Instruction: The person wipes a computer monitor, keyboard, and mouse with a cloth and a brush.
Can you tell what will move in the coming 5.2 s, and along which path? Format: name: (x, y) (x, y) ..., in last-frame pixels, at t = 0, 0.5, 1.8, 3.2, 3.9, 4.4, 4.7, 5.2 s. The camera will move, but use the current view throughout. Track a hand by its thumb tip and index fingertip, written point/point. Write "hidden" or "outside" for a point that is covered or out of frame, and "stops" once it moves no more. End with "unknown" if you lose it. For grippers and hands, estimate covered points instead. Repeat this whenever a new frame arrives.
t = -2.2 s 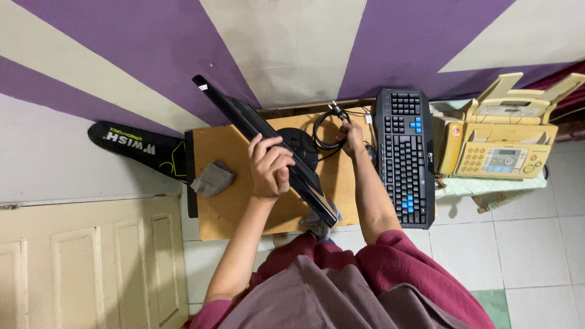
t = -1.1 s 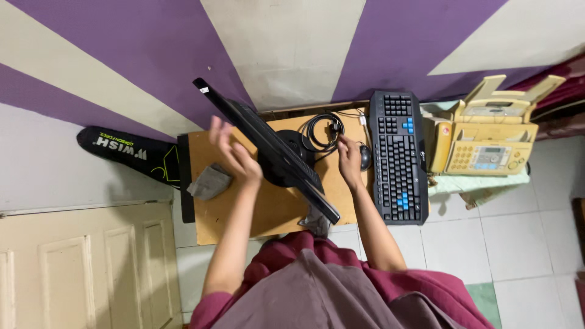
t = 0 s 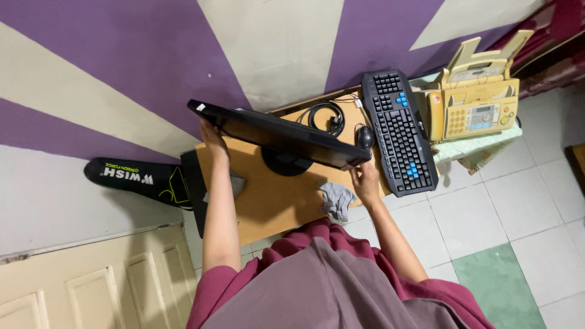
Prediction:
black computer monitor: (281, 137) (291, 128) (310, 119) (307, 107) (308, 102) (294, 110) stops
grey cloth: (336, 200) (336, 200) (336, 200) (336, 200) (336, 200) (337, 186) (345, 165) (305, 173)
left hand: (202, 120)/(203, 111) (208, 139)/(213, 131) (229, 147)/(232, 135) (222, 126)/(223, 125) (226, 122)/(226, 118) (248, 182)/(234, 174) (241, 195)/(228, 182) (243, 198)/(231, 185)
right hand: (351, 166)/(353, 160) (359, 126)/(362, 120) (387, 86)/(376, 75) (383, 76)/(376, 68) (378, 90)/(383, 82) (324, 201)/(327, 184) (333, 176)/(340, 161) (297, 181)/(304, 167)

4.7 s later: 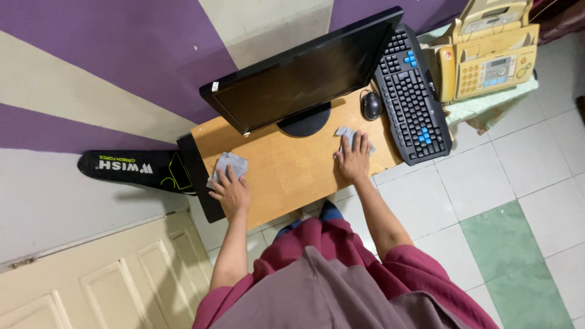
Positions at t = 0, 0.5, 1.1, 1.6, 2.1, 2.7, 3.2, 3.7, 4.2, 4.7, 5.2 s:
grey cloth: (228, 170) (225, 175) (232, 178) (224, 178) (211, 168) (204, 163) (181, 166) (190, 175) (193, 171) (232, 171) (236, 167)
grey cloth: (353, 140) (312, 151) (363, 151) (283, 179) (262, 146) (228, 104) (182, 132) (209, 178) (235, 152) (261, 181) (267, 188)
left hand: (242, 178)/(228, 166) (244, 182)/(231, 169) (251, 184)/(236, 172) (242, 187)/(231, 174) (222, 180)/(209, 167) (201, 173)/(196, 166) (174, 173)/(169, 165) (182, 182)/(177, 174) (186, 181)/(182, 173) (228, 182)/(224, 172) (233, 196)/(221, 181)
right hand: (337, 152)/(344, 136) (300, 160)/(306, 145) (351, 157)/(360, 145) (273, 189)/(283, 172) (253, 154)/(265, 138) (228, 116)/(236, 101) (186, 147)/(184, 131) (205, 194)/(203, 178) (231, 160)/(238, 147) (257, 192)/(261, 177) (259, 199)/(266, 183)

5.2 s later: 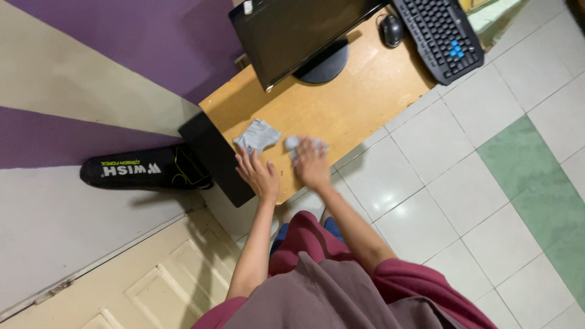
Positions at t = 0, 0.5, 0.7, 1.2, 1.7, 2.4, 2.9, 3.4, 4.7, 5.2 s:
black keyboard with blue keys: (441, 32) (441, 32) (441, 32) (441, 32) (441, 32) (441, 32) (441, 32) (437, 9) (430, 33) (384, 80)
grey cloth: (305, 146) (351, 127) (389, 105) (357, 115) (409, 73) (389, 82) (462, 18) (477, 29) (458, 89) (395, 137)
left hand: (270, 162)/(255, 149) (307, 157)/(294, 146) (323, 156)/(308, 145) (337, 145)/(322, 133) (344, 132)/(331, 115) (350, 111)/(335, 101) (403, 68)/(395, 63) (422, 53)/(414, 48) (382, 67)/(386, 52) (342, 75)/(345, 77)
right hand: (296, 161)/(300, 143) (346, 141)/(345, 125) (381, 117)/(382, 101) (361, 127)/(354, 113) (401, 90)/(403, 70) (395, 94)/(390, 86) (472, 16)/(468, 18) (481, 19)/(480, 17) (449, 76)/(447, 64) (386, 124)/(391, 116)

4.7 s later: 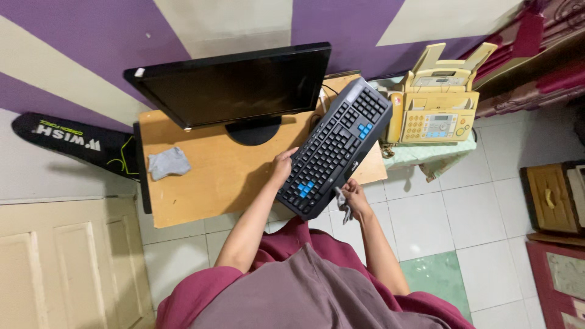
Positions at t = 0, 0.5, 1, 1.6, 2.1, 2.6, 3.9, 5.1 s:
black keyboard with blue keys: (335, 148) (276, 172) (239, 178) (227, 181) (226, 176) (228, 175) (253, 172) (253, 172)
grey cloth: (344, 203) (277, 222) (233, 227) (223, 227) (230, 222) (235, 221) (328, 126) (329, 131)
left hand: (289, 159)/(298, 148) (243, 154)/(250, 155) (213, 152)/(220, 156) (210, 157)/(216, 160) (212, 158)/(219, 154) (218, 157)/(223, 152) (315, 125)/(315, 123) (323, 128)/(327, 124)
right hand: (340, 189)/(341, 179) (275, 208)/(280, 203) (234, 212)/(236, 214) (226, 215)/(222, 216) (229, 208)/(227, 207) (229, 204)/(233, 203) (328, 120)/(338, 113) (326, 130)/(331, 118)

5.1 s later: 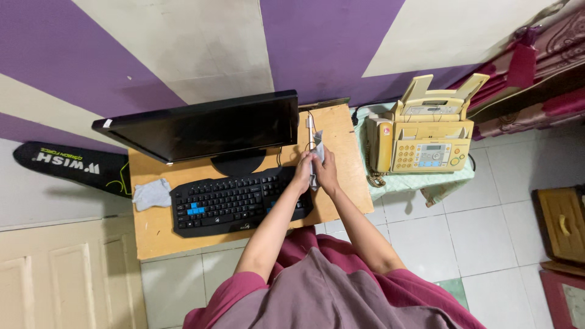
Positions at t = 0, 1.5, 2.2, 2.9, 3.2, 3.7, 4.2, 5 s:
black wired mouse: (311, 161) (309, 182) (308, 183) (304, 181) (314, 191) (305, 173) (306, 182) (310, 175)
grey cloth: (317, 157) (319, 160) (315, 176) (311, 177) (322, 168) (314, 183) (318, 175) (319, 182)
left hand: (312, 153)/(317, 149) (308, 167)/(323, 164) (310, 172)/(325, 169) (298, 167)/(311, 160) (310, 171)/(320, 166) (300, 166)/(304, 159) (308, 171)/(313, 166) (313, 164)/(311, 158)
right hand: (314, 156)/(319, 145) (325, 160)/(323, 146) (315, 188)/(316, 172) (315, 192)/(314, 175) (329, 171)/(327, 159) (315, 194)/(321, 173) (323, 179)/(319, 168) (325, 183)/(318, 171)

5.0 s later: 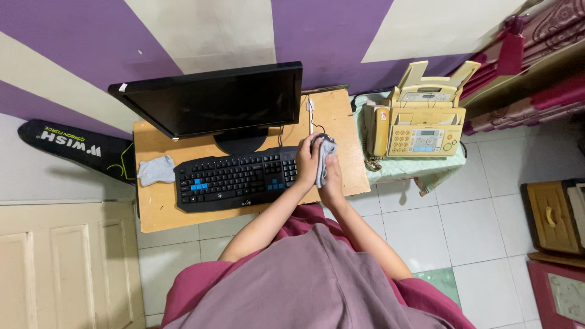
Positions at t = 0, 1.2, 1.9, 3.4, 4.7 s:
black wired mouse: (317, 146) (315, 159) hidden (316, 161) hidden
grey cloth: (324, 158) (314, 138) (318, 146) (318, 137) (319, 128)
left hand: (319, 140)/(317, 134) (306, 141)/(326, 136) (307, 140)/(331, 138) (303, 142)/(326, 137) (310, 135)/(328, 131)
right hand: (331, 158)/(324, 147) (320, 145)/(317, 129) (326, 155)/(323, 140) (323, 145)/(322, 130) (321, 148)/(320, 131)

